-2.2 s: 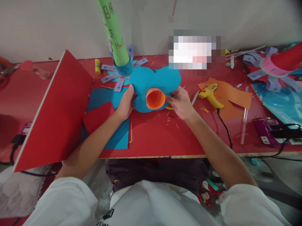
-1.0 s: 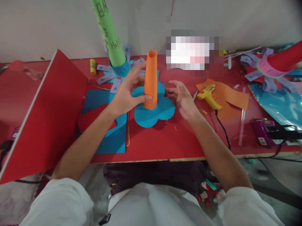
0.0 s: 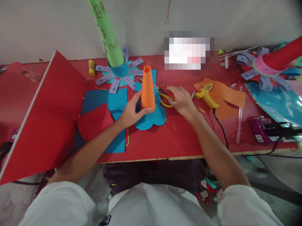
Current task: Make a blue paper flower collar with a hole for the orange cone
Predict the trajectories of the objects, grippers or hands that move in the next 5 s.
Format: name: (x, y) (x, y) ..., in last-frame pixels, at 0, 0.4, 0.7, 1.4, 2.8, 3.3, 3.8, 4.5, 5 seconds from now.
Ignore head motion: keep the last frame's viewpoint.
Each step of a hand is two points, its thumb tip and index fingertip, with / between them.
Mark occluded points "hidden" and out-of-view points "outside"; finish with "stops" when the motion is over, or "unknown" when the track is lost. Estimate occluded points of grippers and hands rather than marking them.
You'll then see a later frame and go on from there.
blue paper flower: (150, 113) (152, 113) (152, 112) (156, 107) (154, 108) (154, 108) (154, 108) (154, 109) (154, 105)
orange paper cone: (148, 90) (150, 94) (151, 95) (158, 96) (157, 91) (157, 90) (157, 90) (158, 88) (145, 77)
scissors with yellow and red handles: (164, 96) (166, 87) stops
left hand: (152, 110)/(148, 90) (154, 113)/(152, 90) (153, 114)/(151, 89) (143, 97)/(140, 90) (142, 101)/(139, 89) (142, 102)/(141, 90) (143, 102)/(141, 90) (143, 102)/(141, 90) (142, 98)/(141, 89)
right hand: (167, 98)/(164, 91) (172, 87)/(169, 85) (167, 93)/(163, 93) (166, 92)/(169, 98) (166, 98)/(166, 88) (165, 100)/(167, 86) (164, 100)/(164, 91) (165, 97)/(165, 92) (161, 98)/(161, 92)

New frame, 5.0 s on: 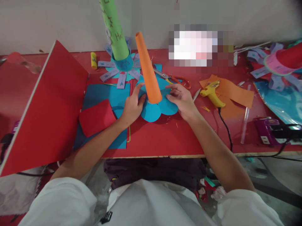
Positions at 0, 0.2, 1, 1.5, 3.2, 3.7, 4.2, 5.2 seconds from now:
blue paper flower: (156, 102) (156, 102) (156, 106) (155, 107) (152, 111) (161, 97) (161, 92) (157, 93)
orange paper cone: (148, 72) (149, 71) (146, 86) (143, 84) (128, 80) (117, 67) (121, 83) (121, 83)
left hand: (145, 94)/(144, 84) (145, 94)/(144, 84) (157, 105)/(152, 89) (153, 104)/(146, 89) (138, 90)/(138, 76) (126, 79)/(112, 56) (142, 94)/(148, 87) (150, 101)/(151, 83)
right hand: (165, 94)/(165, 88) (165, 96)/(164, 89) (160, 101)/(160, 97) (160, 103)/(157, 98) (160, 107)/(155, 101) (172, 93)/(169, 85) (170, 92)/(170, 85) (167, 99)/(163, 86)

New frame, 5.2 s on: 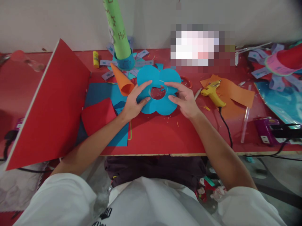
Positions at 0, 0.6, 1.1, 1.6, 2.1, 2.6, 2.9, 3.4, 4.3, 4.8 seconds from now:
blue paper flower: (158, 92) (159, 92) (158, 92) (159, 93) (156, 95) (158, 91) (154, 94) (155, 94) (163, 102) (149, 91)
left hand: (152, 100)/(152, 82) (152, 101)/(151, 80) (153, 102)/(152, 81) (152, 99)/(152, 84) (153, 99)/(150, 85) (153, 104)/(150, 79) (154, 100)/(149, 90) (150, 97)/(147, 86) (156, 104)/(154, 94) (143, 92)/(143, 90)
right hand: (168, 98)/(164, 85) (167, 101)/(163, 84) (166, 98)/(164, 86) (168, 97)/(165, 85) (185, 85)/(181, 74) (170, 97)/(173, 76) (172, 91)/(173, 87) (167, 97)/(167, 84) (173, 88)/(174, 90) (180, 84)/(169, 96)

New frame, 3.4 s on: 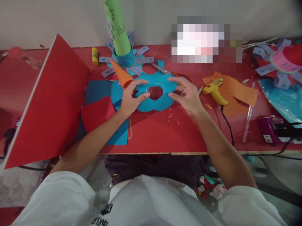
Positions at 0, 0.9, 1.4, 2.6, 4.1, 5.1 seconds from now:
blue paper flower: (155, 92) (164, 100) (149, 88) (159, 80) (171, 59) outside
scissors with yellow and red handles: (171, 73) (171, 73) (171, 73) (171, 73) hidden (169, 90)
left hand: (150, 95)/(147, 84) (156, 102)/(155, 91) (142, 90)/(143, 88) (151, 90)/(144, 101) (149, 58)/(141, 83) (143, 14)/(129, 41)
right hand: (167, 95)/(168, 81) (174, 86)/(175, 87) (181, 81)/(169, 94) (172, 86)/(172, 93) (182, 76)/(185, 86) (168, 109)/(158, 104)

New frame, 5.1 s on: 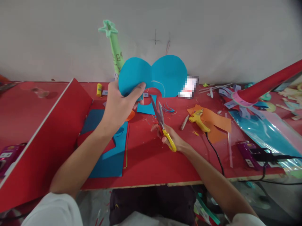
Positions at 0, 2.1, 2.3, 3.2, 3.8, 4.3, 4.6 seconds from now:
blue paper flower: (153, 76) (163, 124) (162, 120) (164, 113) stops
scissors with yellow and red handles: (163, 125) (185, 114) (185, 115) (194, 113) stops
left hand: (145, 84)/(135, 95) (161, 119)/(161, 113) (159, 115)/(157, 113) (166, 122)/(159, 111) (164, 119)/(161, 110) (168, 117)/(160, 114) (168, 119)/(162, 116)
right hand: (163, 140)/(154, 133) (165, 122)/(164, 116) (171, 118)/(167, 119) (173, 116)/(173, 116) (169, 117)/(170, 117) stops

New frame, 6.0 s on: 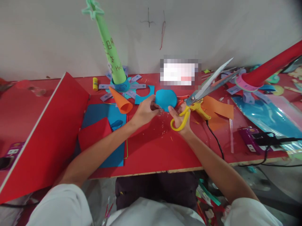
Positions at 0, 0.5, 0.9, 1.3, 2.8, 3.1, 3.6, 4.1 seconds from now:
blue paper flower: (166, 100) (163, 101) (162, 104) (160, 105) (146, 72) (150, 77) stops
scissors with yellow and red handles: (190, 102) (184, 105) (186, 104) (186, 103) (165, 114) stops
left hand: (168, 110)/(157, 105) (159, 99)/(154, 98) (155, 108)/(165, 93) (155, 106)/(162, 94) (152, 86)/(140, 68) (159, 90)/(145, 74) stops
right hand: (167, 105)/(170, 108) (163, 109)/(167, 107) (165, 108)/(167, 107) (165, 108)/(168, 105) (161, 122)/(158, 121) (161, 121)/(159, 121) (160, 120)/(160, 122) (160, 120)/(161, 122)

